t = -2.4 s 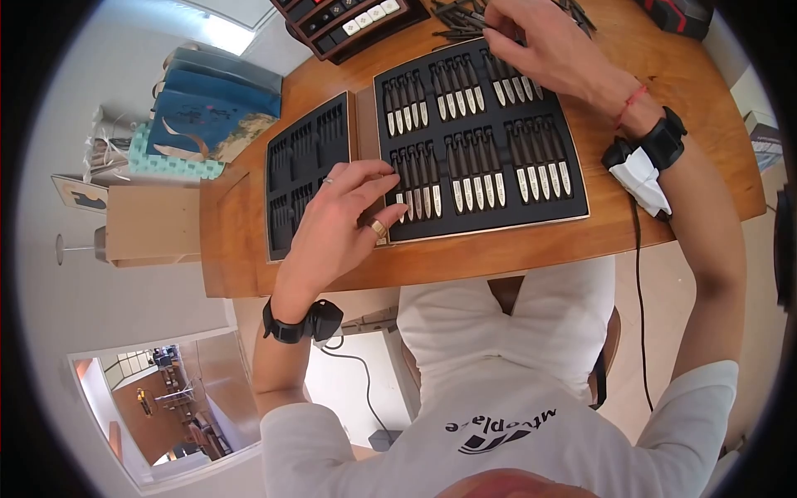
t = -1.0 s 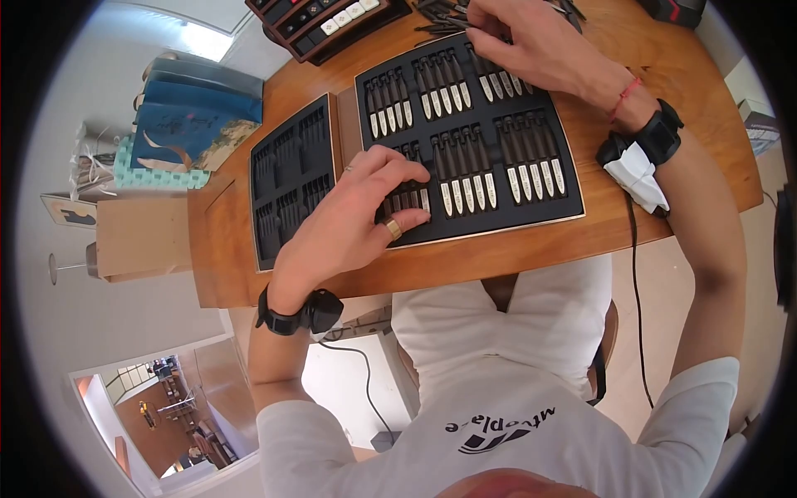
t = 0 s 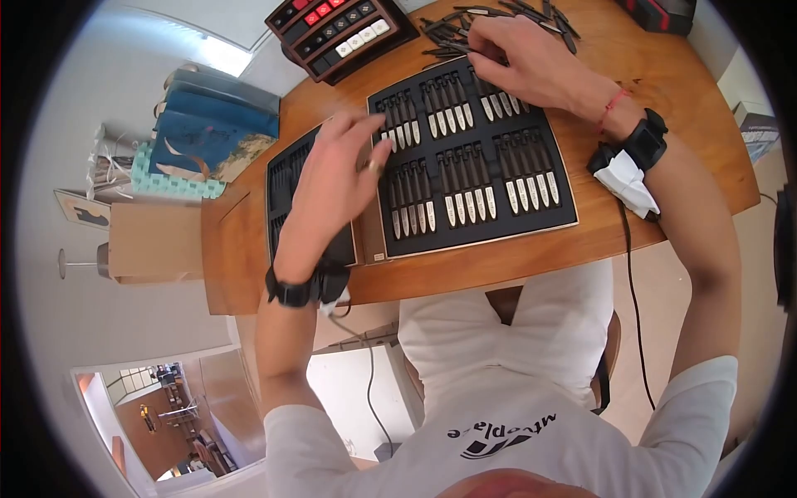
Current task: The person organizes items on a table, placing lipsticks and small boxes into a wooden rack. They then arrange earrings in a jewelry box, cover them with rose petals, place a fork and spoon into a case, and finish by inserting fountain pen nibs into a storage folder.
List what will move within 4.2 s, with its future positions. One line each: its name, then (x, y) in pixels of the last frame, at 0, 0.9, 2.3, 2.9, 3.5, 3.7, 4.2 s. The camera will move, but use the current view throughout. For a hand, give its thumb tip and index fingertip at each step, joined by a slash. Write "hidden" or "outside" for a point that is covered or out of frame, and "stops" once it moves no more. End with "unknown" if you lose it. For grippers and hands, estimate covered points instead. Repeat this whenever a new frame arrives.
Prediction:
open nib storage folder with black trays: (364, 183) (364, 183) (364, 183) (364, 183) (365, 185) (366, 182) (409, 208)
black and silver pen nib: hidden hidden (478, 38) (441, 85) outside outside hidden
left hand: (384, 143)/(380, 119) (394, 137)/(418, 100) (484, 108)/(481, 84) (419, 79)/(427, 84) (377, 181)/(368, 199) (378, 192)/(369, 202) (433, 234)/(420, 247)
right hand: (473, 57)/(485, 49) (480, 53)/(493, 46) (480, 46)/(492, 38) (454, 98)/(443, 81) outside outside outside

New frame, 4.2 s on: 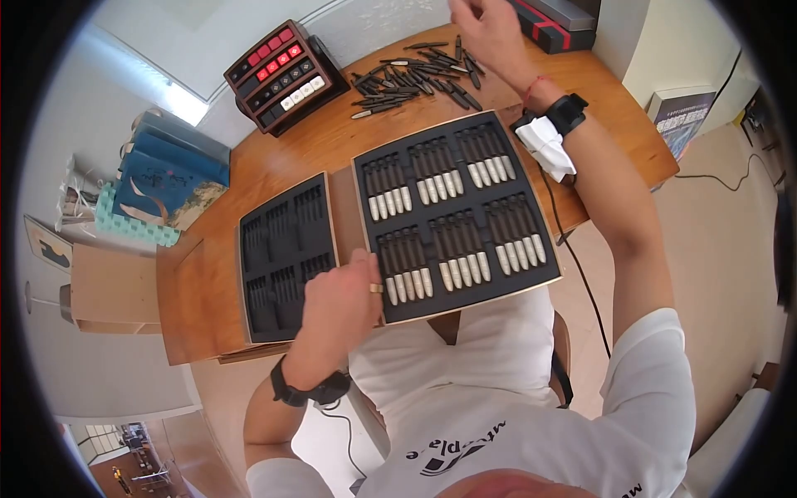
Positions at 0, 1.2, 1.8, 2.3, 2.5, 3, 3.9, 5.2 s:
open nib storage folder with black trays: (350, 242) (461, 151) (472, 147) stops
black and silver pen nib: hidden (613, 60) (426, 77) (437, 116) (428, 112) (428, 110) (432, 128) (427, 126)
left hand: (372, 261)/(362, 274) (494, 231)/(477, 204) (435, 186)/(435, 181) (401, 134)/(410, 106) (397, 139)/(409, 111) (399, 140)/(407, 110) (403, 143)/(416, 114) (400, 144)/(416, 120)
right hand: (456, 1)/outside (609, 95)/(606, 65) (428, 95)/(444, 110) (426, 109)/(453, 121) (422, 114)/(448, 125) (426, 106)/(449, 119) (429, 134)/(441, 135) (434, 145)/(440, 143)

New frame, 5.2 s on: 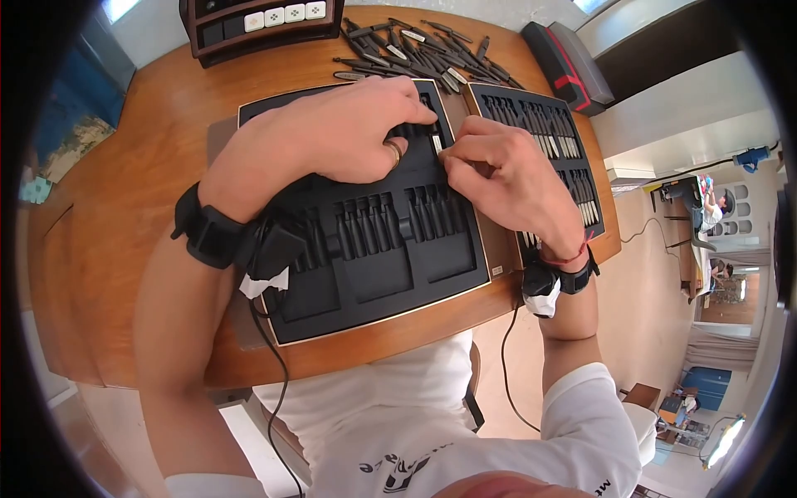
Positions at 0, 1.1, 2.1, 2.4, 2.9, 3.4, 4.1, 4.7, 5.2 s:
black and silver pen nib: hidden (463, 48) (427, 133) stops
black and silver pen nib: hidden (477, 49) (458, 66) (451, 72) (426, 92) (423, 108) (416, 138) stops
left hand: (396, 143)/(425, 119) (396, 111)/(414, 105) (397, 123)/(417, 106) (397, 123)/(420, 107) (395, 124)/(399, 120) (391, 109)/(413, 93) (390, 118)/(411, 110) stops
right hand: (454, 170)/(457, 168) (465, 72)/(480, 90) (438, 133)/(460, 149) (456, 97)/(463, 116) (435, 125)/(445, 144) (437, 118)/(456, 144) (428, 150)/(452, 163) (427, 161)/(434, 157) (430, 157)/(436, 160)

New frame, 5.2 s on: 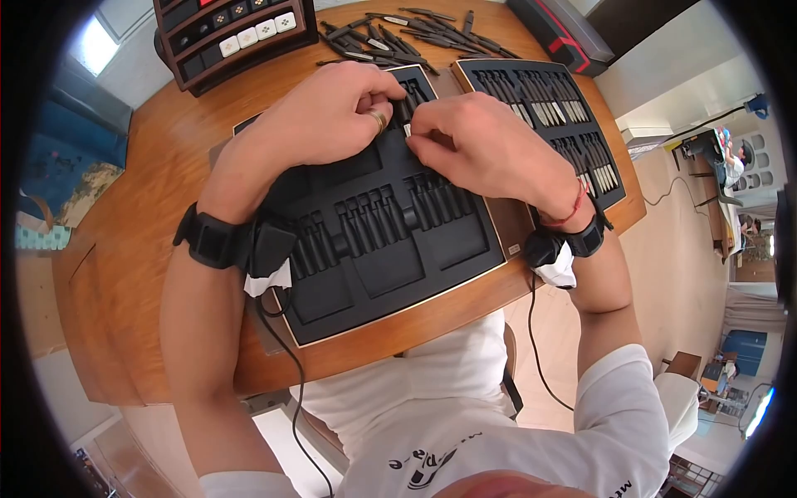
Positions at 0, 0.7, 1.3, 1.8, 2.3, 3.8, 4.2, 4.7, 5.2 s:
black and silver pen nib: hidden (406, 34) (408, 31) (402, 96) (403, 98) (394, 126) stops
left hand: (381, 112)/(397, 103) (364, 110)/(392, 100) (355, 98)/(371, 96) (343, 89)/(371, 67) (355, 101)/(392, 90) (366, 102)/(384, 101) (360, 104)/(381, 103) stops
right hand: (422, 143)/(430, 144) (414, 47)/(428, 42) (419, 38)/(447, 44) (419, 111)/(440, 104) (420, 116)/(438, 118) (426, 156)/(421, 150) (428, 169)/(418, 158) (424, 178)/(415, 169) (428, 175)/(417, 167)

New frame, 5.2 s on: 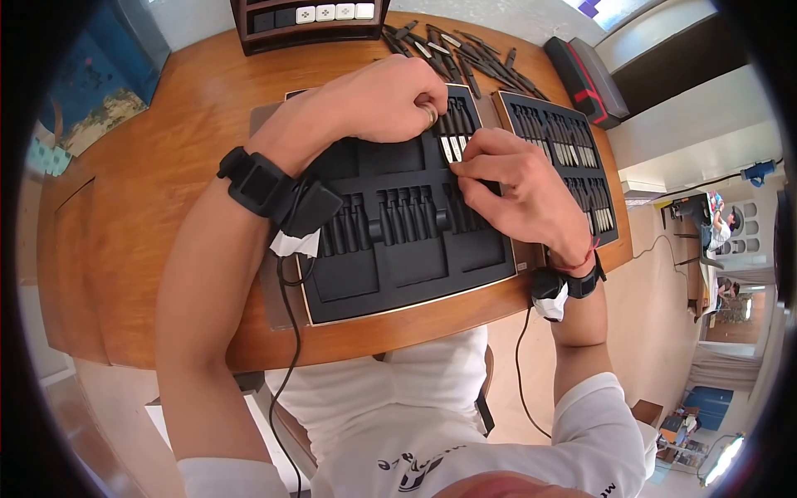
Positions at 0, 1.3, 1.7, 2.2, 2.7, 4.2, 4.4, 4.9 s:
black and silver pen nib: hidden (470, 74) (479, 88) (438, 125) (435, 136) stops
black and silver pen nib: hidden hidden hidden hidden hidden (441, 36) (469, 39) (470, 109)
black and silver pen nib: hidden hidden hidden hidden hidden hidden (483, 32) (485, 102)
left hand: (417, 109)/(429, 112) (405, 120)/(419, 122) (396, 100)/(430, 66) (396, 102)/(438, 92) (402, 117)/(427, 118) (399, 117)/(412, 120) (401, 116)/(413, 117) (403, 103)/(401, 116)
right hand: (471, 184)/(462, 175) (474, 84)/(489, 87) (494, 95)/(502, 112) (447, 138)/(465, 151) (464, 179)/(447, 163) (443, 46)/(460, 52) (475, 44)/(494, 55) (480, 117)/(482, 137)

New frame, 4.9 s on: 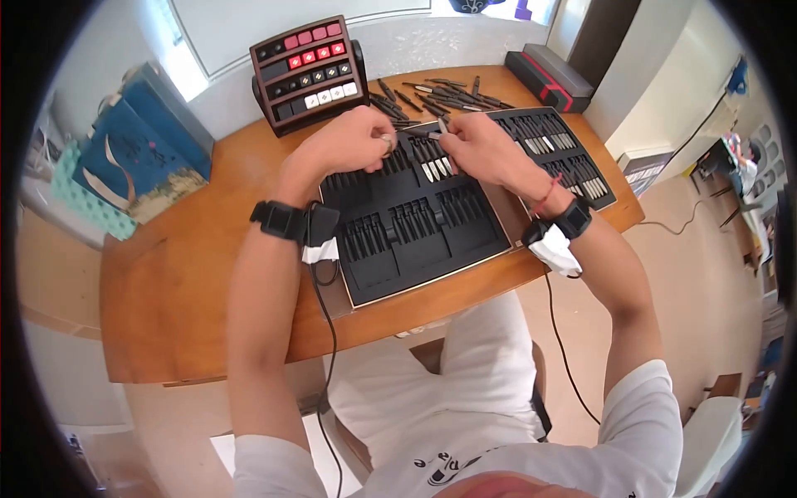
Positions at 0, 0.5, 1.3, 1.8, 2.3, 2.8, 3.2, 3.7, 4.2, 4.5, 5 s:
black and silver pen nib: (435, 136) (414, 150) (410, 156) (410, 152) (410, 161) (405, 169) stops
black and silver pen nib: (443, 127) hidden hidden hidden hidden (423, 161) (420, 171) (422, 164) (424, 125) (404, 146) (403, 151)
left hand: (387, 146)/(390, 155) (385, 166)/(402, 140) (382, 169)/(399, 141) (383, 168)/(396, 141) (384, 169)/(397, 144) (381, 165)/(398, 144) (383, 165)/(399, 143) (371, 172)/(396, 153) (370, 168)/(392, 145) (365, 166)/(386, 138) (367, 169)/(396, 140)
right hand: (442, 138)/(452, 153) (434, 147)/(450, 159) (426, 151)/(443, 166) (425, 149)/(443, 161) (421, 152)/(430, 159) (417, 166)/(413, 163) (412, 177)/(412, 174) (413, 171)/(416, 175) (424, 126)/(416, 126) (415, 150)/(405, 134) (414, 158)/(408, 147)

